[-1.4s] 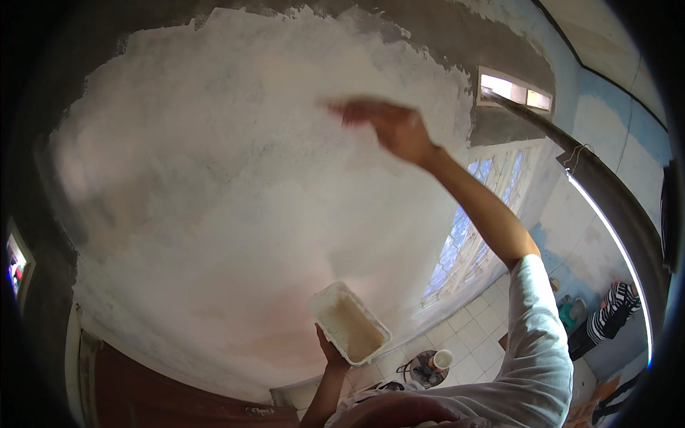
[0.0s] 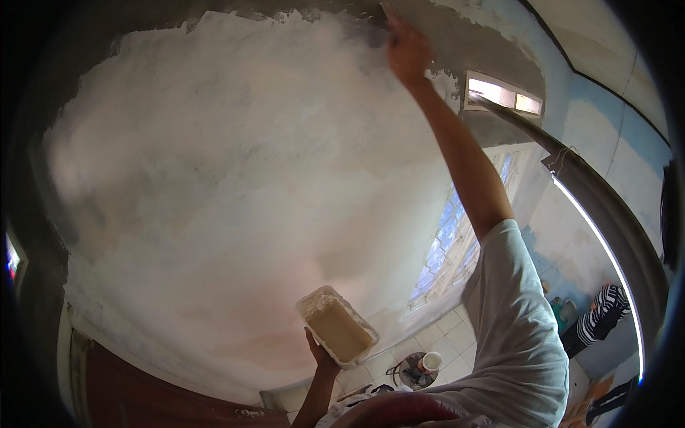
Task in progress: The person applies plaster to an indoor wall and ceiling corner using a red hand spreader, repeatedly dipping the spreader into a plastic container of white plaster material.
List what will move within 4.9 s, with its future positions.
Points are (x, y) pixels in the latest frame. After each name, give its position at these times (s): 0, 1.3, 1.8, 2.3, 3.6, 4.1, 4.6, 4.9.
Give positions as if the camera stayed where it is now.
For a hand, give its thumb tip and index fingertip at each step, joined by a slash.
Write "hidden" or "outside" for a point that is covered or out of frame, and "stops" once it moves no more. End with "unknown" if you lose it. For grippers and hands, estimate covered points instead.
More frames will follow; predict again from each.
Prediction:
red plaster spreader: (392, 18) (282, 122) (343, 58) (316, 17) (311, 273) (320, 346) (304, 353) (308, 355)
white rectangular plastic plaster container: (337, 326) (320, 332) (325, 332) (322, 328) (308, 337) (300, 369) (317, 364) (315, 363)
left hand: (306, 329)/(329, 315) (290, 340)/(306, 323) (293, 338)/(311, 324) (290, 336)/(310, 321) (270, 346)/(288, 326) (271, 375)/(286, 353) (284, 376)/(290, 361) (276, 379)/(284, 357)
right hand: (389, 40)/(380, 20) (309, 132)/(283, 118) (360, 80)/(339, 57) (328, 39)/(302, 29) (324, 265)/(320, 266) (335, 343)/(334, 335) (321, 349)/(307, 340) (323, 350)/(308, 340)

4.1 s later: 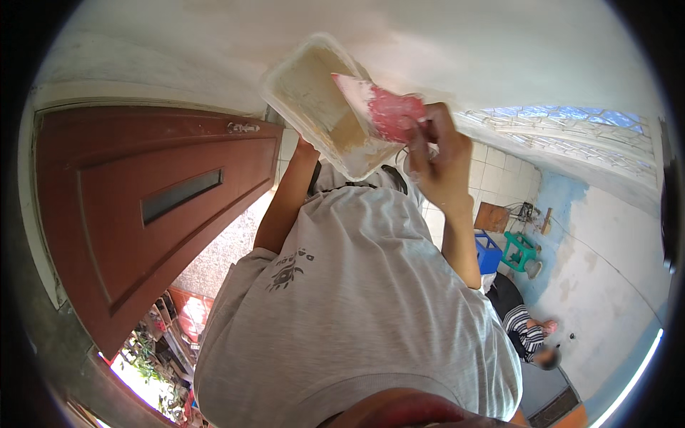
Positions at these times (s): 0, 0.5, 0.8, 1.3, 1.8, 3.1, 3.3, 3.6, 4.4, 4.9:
red plaster spreader: (381, 109) (348, 101) (352, 104) (386, 111) (438, 90) hidden hidden hidden hidden hidden
white rectangular plastic plaster container: (326, 107) (350, 109) (350, 109) (353, 120) (341, 112) (388, 64) (392, 60) (372, 71) (364, 76) (380, 73)
left hand: (285, 100)/(321, 77) (301, 105)/(320, 88) (288, 108)/(316, 82) (294, 120)/(318, 94) (314, 102)/(338, 80) (336, 57)/(375, 46) (343, 57)/(382, 46) (329, 72)/(364, 52) (323, 73)/(361, 58) (329, 71)/(370, 56)
right hand: (407, 122)/(414, 110) (375, 108)/(365, 84) (376, 109)/(366, 84) (409, 109)/(408, 96) (464, 86)/(452, 74) unknown

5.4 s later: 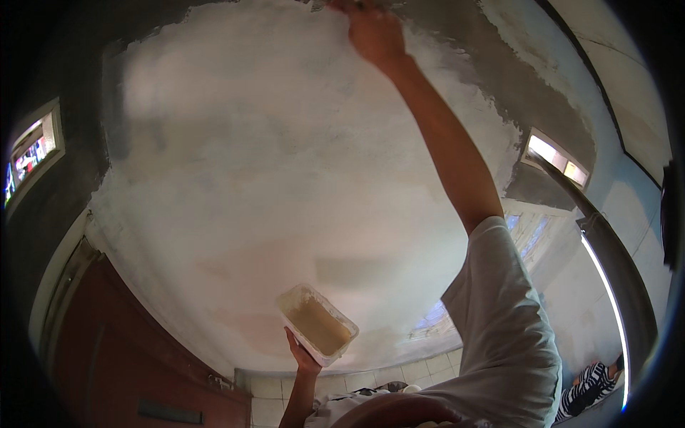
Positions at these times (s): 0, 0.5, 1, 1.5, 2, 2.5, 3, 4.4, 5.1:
red plaster spreader: (342, 4) (310, 51) (260, 187) (270, 98) (295, 18) outside (246, 95) (249, 199) (223, 116)
white rectangular plastic plaster container: (318, 324) (296, 331) (286, 325) (291, 326) (291, 323) (283, 322) (288, 325) (267, 328) (281, 325)
left hand: (286, 329)/(308, 316) (268, 338)/(287, 323) (259, 333)/(277, 316) (261, 335)/(279, 318) (258, 333)/(278, 317) (252, 333)/(272, 314) (254, 336)/(274, 317) (238, 343)/(253, 321) (248, 336)/(266, 316)
right hand: (352, 27)/(344, 11) (332, 72)/(303, 54) (288, 173)/(258, 167) (290, 108)/(273, 90) (307, 36)/(282, 24) (286, 17)/outside (285, 94)/(245, 84) (274, 187)/(239, 192) (256, 100)/(220, 101)

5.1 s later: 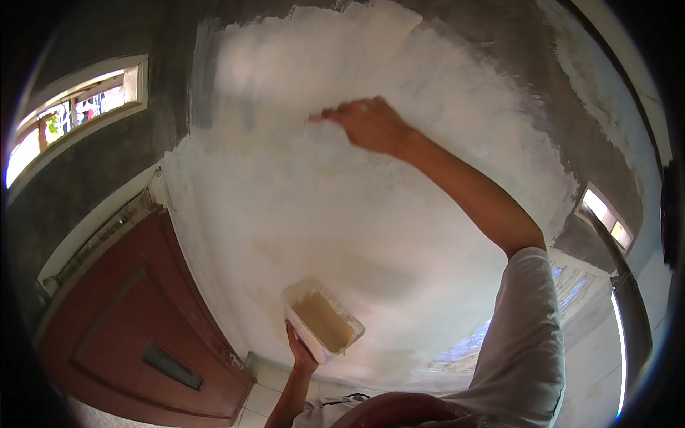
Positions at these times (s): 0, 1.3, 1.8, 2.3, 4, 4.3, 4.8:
red plaster spreader: (325, 114) (327, 189) (527, 92) (400, 230) (426, 221) (529, 202) (529, 182)
white rectangular plastic plaster container: (322, 320) (328, 317) (344, 326) (346, 327) (320, 330) (334, 330) (369, 335)
left hand: (288, 321)/(310, 308) (291, 319)/(314, 306) (309, 319)/(331, 313) (314, 319)/(339, 314) (295, 322)/(318, 313) (313, 323)/(333, 319) (346, 327)/(364, 326)
right hand: (358, 108)/(325, 101) (337, 197)/(321, 185) (520, 111)/(516, 88) (414, 232)/(400, 222) (433, 232)/(434, 223) (535, 212)/(538, 204) (533, 204)/(531, 175)

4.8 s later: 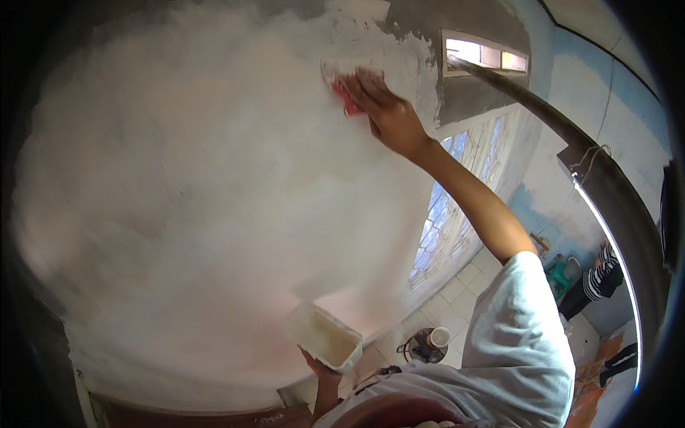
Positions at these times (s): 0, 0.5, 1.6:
red plaster spreader: (351, 87) (388, 15) (394, 2)
white rectangular plastic plaster container: (325, 336) (334, 324) (336, 337)
left hand: (301, 347)/(315, 331) (309, 332)/(327, 315) (305, 346)/(324, 328)
right hand: (376, 107)/(346, 79) (392, 29)/(377, 8) (394, 11)/outside

